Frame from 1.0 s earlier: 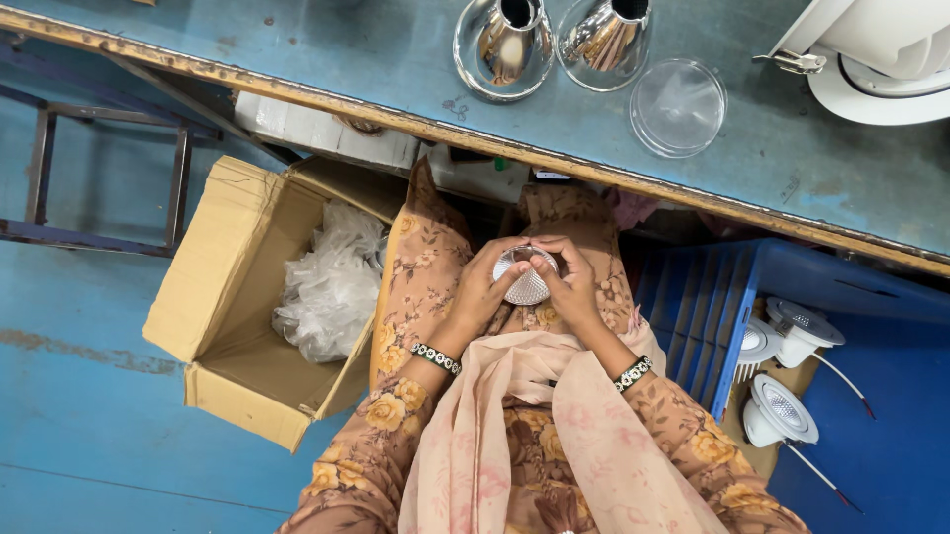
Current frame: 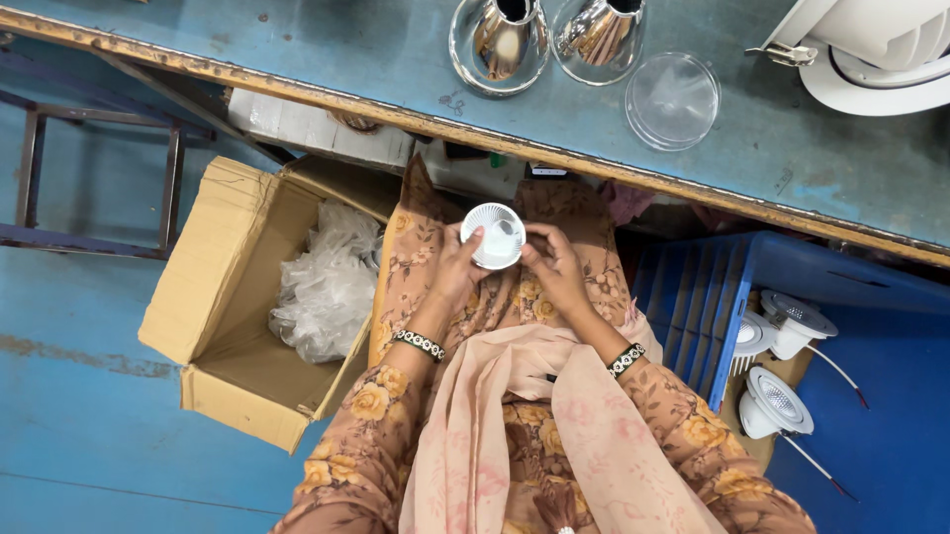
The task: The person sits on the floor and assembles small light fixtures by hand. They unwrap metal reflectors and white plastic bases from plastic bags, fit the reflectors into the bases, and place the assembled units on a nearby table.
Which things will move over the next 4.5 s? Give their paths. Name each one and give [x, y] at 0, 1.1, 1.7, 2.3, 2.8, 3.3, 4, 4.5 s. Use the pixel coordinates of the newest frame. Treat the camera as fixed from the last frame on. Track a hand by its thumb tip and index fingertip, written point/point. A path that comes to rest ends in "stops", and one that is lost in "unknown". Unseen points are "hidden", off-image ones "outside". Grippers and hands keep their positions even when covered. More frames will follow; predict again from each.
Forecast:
small white faceted reflector cup: [493, 236] [518, 257] [514, 240] [516, 244] [511, 242] [510, 256] outside outside
left hand: [480, 228]/[476, 225] [521, 275]/[511, 223] [495, 234]/[508, 231] [499, 242]/[504, 233] [492, 239]/[496, 231] [533, 284]/[500, 213] outside outside
right hand: [524, 247]/[529, 226] [516, 255]/[517, 239] [546, 227]/[529, 225] [543, 228]/[527, 224] [507, 289]/[522, 219] [507, 291]/[518, 235] [519, 254]/[514, 238] [522, 257]/[515, 243]

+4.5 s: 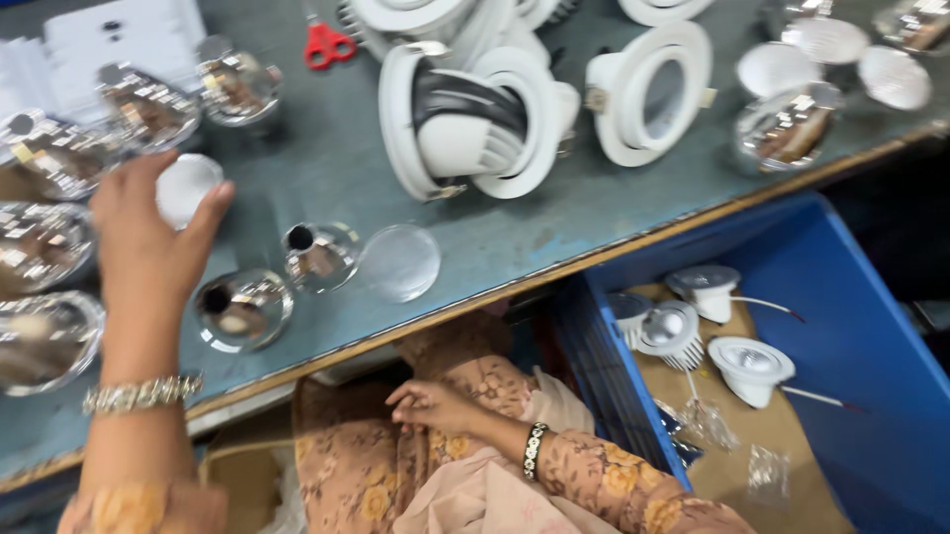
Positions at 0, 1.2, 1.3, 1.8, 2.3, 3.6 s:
small white faceted reflector cup: [188, 190] [141, 211] [141, 211] hidden hidden hidden
chrome cone reflector: [240, 309] [230, 303] [220, 317] [375, 424] [387, 415] [243, 439]
left hand: [227, 199]/[172, 163] [262, 316]/[159, 299] [253, 336]/[151, 317] [373, 436]/[358, 426] [370, 427]/[365, 418] [234, 482]/[201, 439]
right hand: [399, 414]/[391, 405] [394, 416]/[385, 404] [392, 416]/[383, 402] [387, 430]/[366, 395] [396, 426]/[385, 392] [370, 444]/[371, 356]

